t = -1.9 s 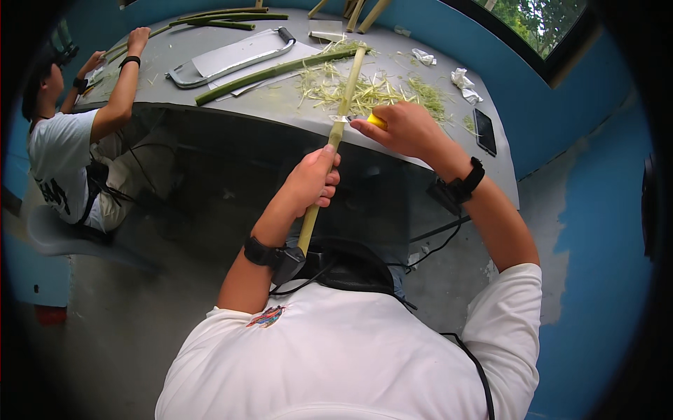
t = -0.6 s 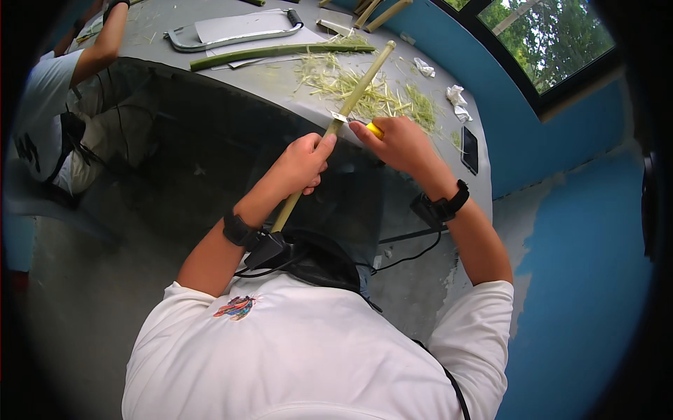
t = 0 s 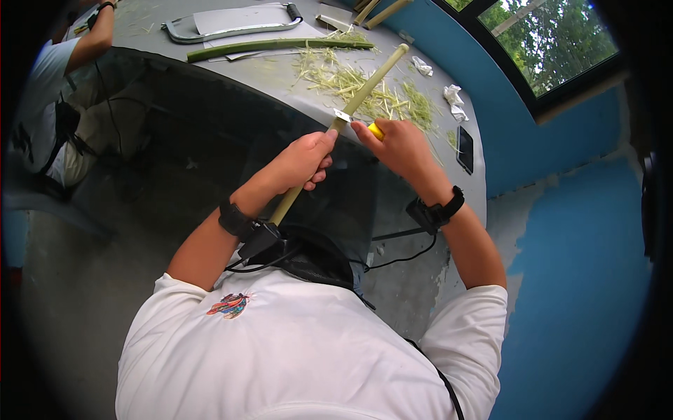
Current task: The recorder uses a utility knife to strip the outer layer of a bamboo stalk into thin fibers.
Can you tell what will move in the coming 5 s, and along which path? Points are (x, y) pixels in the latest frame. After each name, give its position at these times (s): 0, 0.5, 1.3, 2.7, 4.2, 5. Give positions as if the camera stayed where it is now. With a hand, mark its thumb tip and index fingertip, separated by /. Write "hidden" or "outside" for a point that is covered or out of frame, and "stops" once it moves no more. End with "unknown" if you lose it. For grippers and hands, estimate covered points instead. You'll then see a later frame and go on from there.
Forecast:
yellow utility knife: (375, 130) (394, 109) (396, 94) (375, 121) (421, 78) (384, 111)
left hand: (336, 133)/(331, 155) (335, 131)/(331, 153) (334, 123)/(334, 146) (332, 126)/(329, 151) (337, 128)/(330, 151) (338, 127)/(324, 140)
right hand: (355, 129)/(382, 143) (375, 106)/(400, 128) (374, 89)/(400, 111) (355, 120)/(381, 133) (402, 73)/(425, 94) (364, 111)/(395, 126)

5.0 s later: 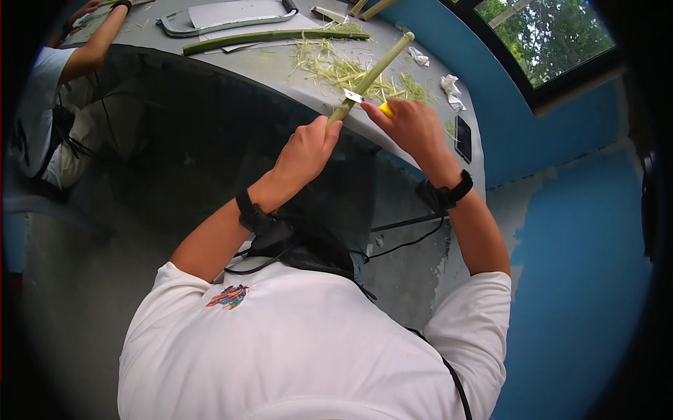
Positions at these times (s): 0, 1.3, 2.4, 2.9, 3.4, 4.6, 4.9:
peeled pale green bamboo stalk: (340, 113) (341, 120) (338, 129) (341, 122) stops
yellow utility knife: (385, 108) (410, 92) (420, 89) (392, 117) (396, 102) (377, 126) (383, 112)
left hand: (339, 124)/(325, 137) (341, 130)/(325, 142) (341, 134)/(323, 145) (338, 136)/(319, 146) (341, 133)/(321, 141) (333, 133)/(315, 148) (333, 132)/(315, 151)
right hand: (366, 108)/(397, 123) (392, 87)/(418, 105) (405, 81)/(430, 101) (372, 113)/(403, 133) (376, 101)/(405, 119) (358, 124)/(387, 138) (363, 114)/(393, 125)

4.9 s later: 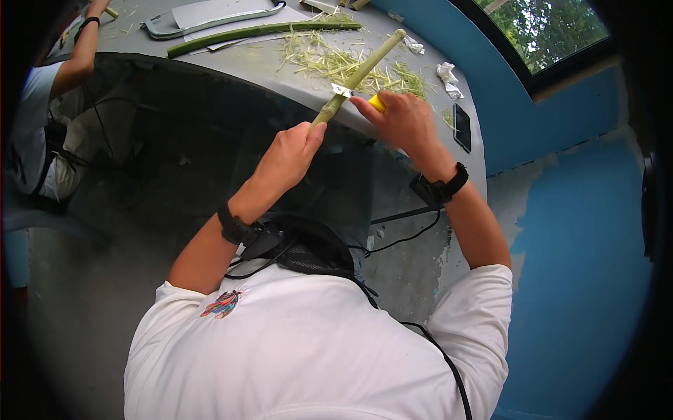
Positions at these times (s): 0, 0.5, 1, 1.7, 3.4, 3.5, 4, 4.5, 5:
peeled pale green bamboo stalk: (328, 110) (324, 117) (321, 122) (327, 115) (327, 121) (326, 122) (328, 117) (332, 119) (330, 127)
yellow utility knife: (376, 102) (394, 92) (419, 82) (382, 111) (410, 88) (425, 72) (374, 111) (421, 63) (458, 70)
left hand: (323, 126)/(306, 146) (321, 129)/(306, 155) (319, 131)/(303, 157) (319, 132)/(298, 145) (322, 129)/(310, 155) (319, 131)/(308, 158) (322, 126)/(313, 153) (327, 128)/(314, 155) (323, 138)/(310, 164)
right hand: (354, 105)/(388, 115) (371, 90)/(400, 111) (403, 74)/(422, 94) (364, 109)/(389, 127) (388, 86)/(408, 106) (412, 64)/(425, 88) (356, 112)/(385, 128) (405, 56)/(420, 78) (442, 64)/(456, 79)

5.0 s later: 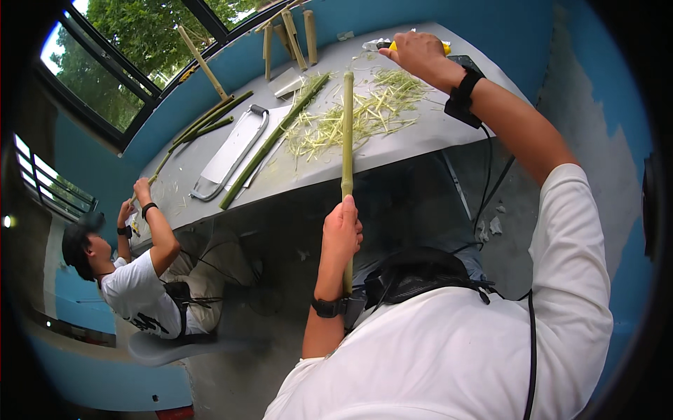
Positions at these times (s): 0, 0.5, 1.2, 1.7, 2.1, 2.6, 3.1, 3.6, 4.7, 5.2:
peeled pale green bamboo stalk: (347, 186) (349, 186) (345, 196) (346, 209) (328, 240) (326, 207) (345, 178) (348, 160) (345, 160) (348, 182)
yellow utility knife: (395, 46) (408, 88) (399, 103) (395, 108) (402, 102) (402, 104) (399, 111) (401, 103) (374, 133) (373, 130)
left hand: (348, 198)/(354, 221) (352, 200)/(346, 218) (349, 210)/(342, 227) (349, 224)/(343, 245) (331, 253)/(337, 272) (327, 222)/(330, 234) (341, 191)/(346, 204) (345, 168)/(355, 185) (341, 160)/(357, 185) (343, 190)/(360, 215)
right hand: (380, 58)/(405, 53) (392, 85)/(410, 103) (384, 104)/(408, 110) (382, 113)/(404, 114) (389, 106)/(409, 108) (387, 107)/(411, 111) (384, 115)/(407, 115) (385, 106)/(410, 112) (356, 146)/(391, 141) (354, 138)/(388, 137)

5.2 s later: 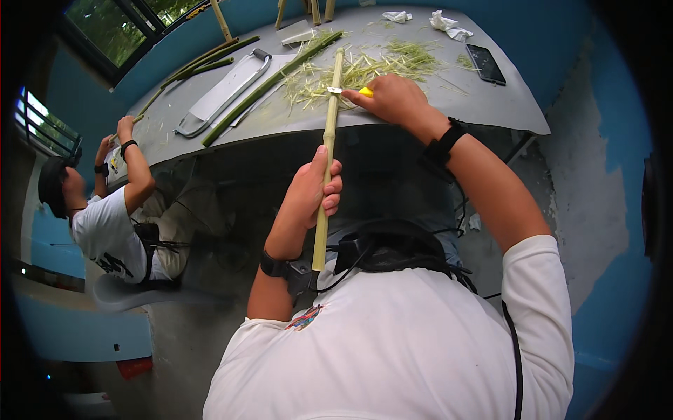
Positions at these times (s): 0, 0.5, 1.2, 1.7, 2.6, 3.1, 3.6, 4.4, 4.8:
peeled pale green bamboo stalk: (329, 138) (324, 131) (337, 118) (332, 153) (339, 103) (341, 114) (344, 126) (329, 110) (329, 109)
left hand: (323, 144)/(335, 173) (316, 140)/(333, 161) (334, 124)/(347, 149) (321, 164)/(335, 194) (334, 114)/(345, 135) unknown

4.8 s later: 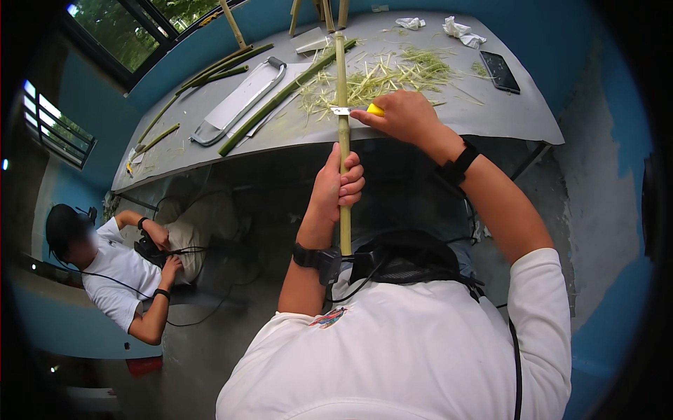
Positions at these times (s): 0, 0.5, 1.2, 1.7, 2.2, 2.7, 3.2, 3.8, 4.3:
peeled pale green bamboo stalk: (344, 131) (340, 159) (327, 190) (322, 158) (345, 137) (345, 146) (339, 158) (332, 190) (336, 143)
left hand: (336, 144)/(346, 166) (332, 172)/(340, 198) (318, 205)/(330, 228) (317, 174)/(335, 182) (335, 148)/(351, 165) (337, 155)/(351, 174) (334, 166)/(347, 189) (324, 199)/(339, 222) (329, 154)/(344, 175)
right hand: (354, 119)/(386, 119) (355, 119)/(388, 120) (362, 103)/(391, 106) (357, 106)/(390, 111) (358, 120)/(390, 122) (350, 119)/(385, 123) (348, 120)/(384, 124) (349, 112)/(382, 117) (345, 122)/(383, 126)

